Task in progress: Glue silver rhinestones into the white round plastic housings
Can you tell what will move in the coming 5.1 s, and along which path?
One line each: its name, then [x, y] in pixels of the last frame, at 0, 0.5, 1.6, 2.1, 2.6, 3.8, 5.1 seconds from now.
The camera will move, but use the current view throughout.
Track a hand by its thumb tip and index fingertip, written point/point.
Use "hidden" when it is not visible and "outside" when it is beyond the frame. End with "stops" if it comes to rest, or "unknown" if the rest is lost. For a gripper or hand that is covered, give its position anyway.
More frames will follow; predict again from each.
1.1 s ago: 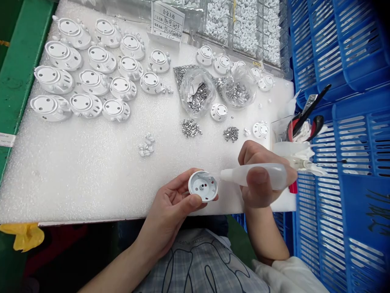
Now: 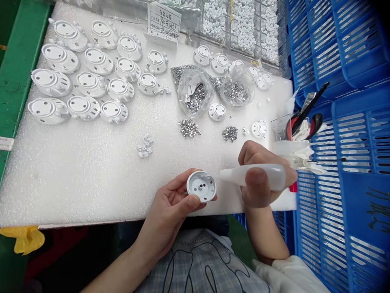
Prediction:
white round plastic housing: [201, 186] [199, 185] [197, 186] [200, 188] [200, 188] [201, 187] [203, 194]
translucent glue bottle: [258, 177] [236, 138] [214, 140] stops
thin metal rod: [323, 161] hidden [323, 166] [316, 179] [234, 175] [314, 179] [316, 166]
left hand: [205, 190]/[203, 171] [202, 190]/[204, 171] [205, 185]/[199, 170] [206, 193]/[203, 171] [207, 196]/[205, 173] [207, 196]/[205, 173] [209, 203]/[205, 175]
right hand: [248, 168]/[257, 189] [237, 136]/[225, 136] [337, 156]/[328, 162] [375, 182]/[332, 171] [286, 170]/[262, 175] outside/[343, 183] [206, 183]/[203, 182]

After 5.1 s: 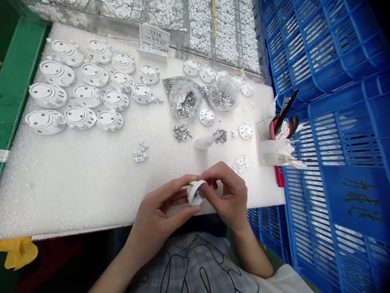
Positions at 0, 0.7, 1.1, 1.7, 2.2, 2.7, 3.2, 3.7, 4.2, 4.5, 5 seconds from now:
white round plastic housing: [196, 193] [195, 191] [192, 190] [188, 194] [189, 194] [188, 195] [183, 203] [184, 201] [184, 201] [187, 199] [187, 200]
small white plastic insert: hidden hidden hidden hidden hidden [233, 168] [208, 171] [212, 172] [210, 182] [195, 193] [194, 197]
left hand: [202, 200]/[197, 176] [193, 194]/[201, 181] [191, 193]/[193, 182] [189, 192]/[195, 187] [188, 192]/[195, 188] [189, 194]/[187, 191] [190, 200]/[179, 201] [190, 198]/[179, 199] [190, 196]/[180, 199] [189, 196]/[189, 198] [192, 197]/[188, 203]
right hand: [198, 183]/[196, 182] [200, 184]/[199, 187] [198, 185]/[196, 189] [246, 169]/[242, 168] [239, 168]/[233, 164] [233, 169]/[231, 169] [218, 174]/[207, 174] [225, 173]/[218, 172] [209, 183]/[206, 184] [191, 200]/[191, 198] [194, 204]/[190, 204]

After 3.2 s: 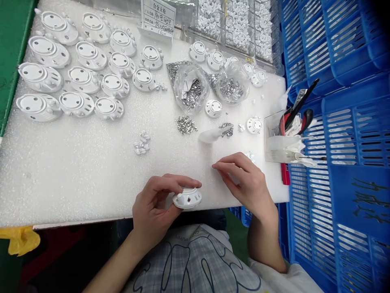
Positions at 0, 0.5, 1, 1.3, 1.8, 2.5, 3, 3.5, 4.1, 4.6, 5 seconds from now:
white round plastic housing: [188, 199] [189, 196] [189, 196] [192, 194] [192, 195] [199, 202] [196, 202] [193, 199] [196, 197] stops
small white plastic insert: [213, 166] [218, 167] [216, 177] [200, 188] [199, 193] [204, 196] [199, 198] hidden hidden hidden hidden
left hand: [196, 196]/[183, 196] [195, 194]/[184, 194] [195, 192]/[185, 194] [193, 191]/[193, 194] [196, 192]/[192, 198] [199, 202]/[200, 203] [201, 199]/[200, 199] [194, 192]/[206, 193] [197, 195]/[202, 190] [195, 192]/[203, 188] [200, 199]/[205, 188]
right hand: [223, 169]/[211, 169] [231, 168]/[224, 167] [214, 179]/[212, 179] [196, 196]/[196, 194] [198, 199]/[195, 199] [203, 205]/[203, 205] [202, 200]/[199, 197] [196, 203]/[206, 195] [201, 199]/[204, 201] [202, 192]/[194, 192] [203, 191]/[203, 193]

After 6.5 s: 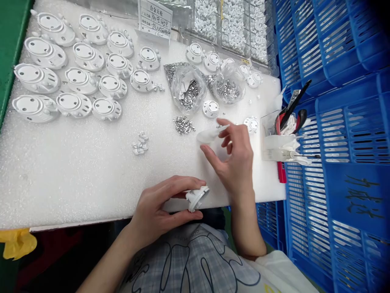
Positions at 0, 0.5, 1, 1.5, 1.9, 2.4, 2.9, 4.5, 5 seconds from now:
white round plastic housing: [197, 198] [192, 186] [192, 183] stops
translucent glue bottle: [209, 136] [258, 138] [253, 170] [248, 171] [245, 171] [245, 171] [244, 172] [209, 140] [209, 140]
left hand: [203, 213]/[205, 185] [198, 195]/[193, 171] [194, 185]/[192, 168] [194, 185]/[195, 168] [196, 185]/[194, 168] [197, 185]/[193, 167] stops
right hand: [206, 145]/[215, 132] [267, 139]/[249, 142] [246, 158]/[241, 180] [239, 159]/[240, 181] [237, 161]/[238, 182] [237, 160]/[239, 182] [236, 161]/[242, 182] [314, 149]/[320, 148] [326, 147]/[316, 155]

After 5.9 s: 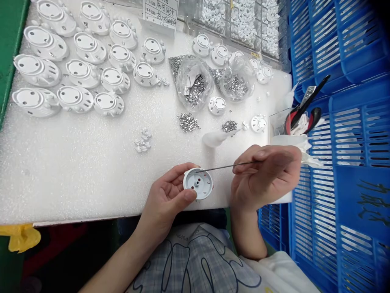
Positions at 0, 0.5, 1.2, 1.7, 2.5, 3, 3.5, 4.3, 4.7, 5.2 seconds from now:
white round plastic housing: [198, 183] [198, 183] [198, 183] [201, 184] [196, 183] [193, 182] [197, 184] [203, 187] [208, 191] [204, 189]
thin metal rod: [232, 166] [236, 167] [237, 166] [243, 170] [246, 167] [320, 183] [345, 176] [320, 158] stops
left hand: [202, 187]/[197, 167] [202, 188]/[197, 167] [203, 189]/[198, 167] [205, 195]/[199, 169] [196, 181]/[200, 174] [189, 171]/[200, 172] unknown
right hand: [287, 147]/[258, 167] [293, 145]/[261, 165] [295, 142]/[264, 160] [294, 132]/[263, 154] [305, 140]/[272, 157] outside/[369, 200] outside [238, 181]/[233, 175] [212, 181]/[206, 180] [209, 179]/[204, 174]

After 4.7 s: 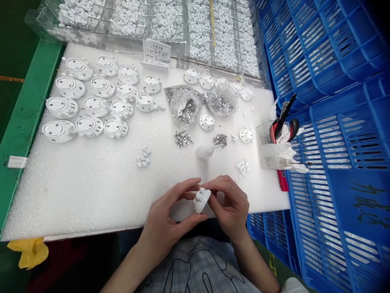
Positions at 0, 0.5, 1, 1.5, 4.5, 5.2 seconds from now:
white round plastic housing: [202, 200] [198, 198] [179, 193] [172, 189] hidden hidden
left hand: [205, 210]/[201, 181] [200, 206]/[202, 188] [180, 197]/[184, 184] [174, 196]/[176, 174] [161, 171]/[171, 157] [172, 160]/[184, 162]
right hand: [205, 190]/[199, 189] [203, 188]/[197, 184] [208, 185]/[202, 183] [209, 185]/[203, 183] [218, 184]/[209, 182] [205, 128]/[203, 117]

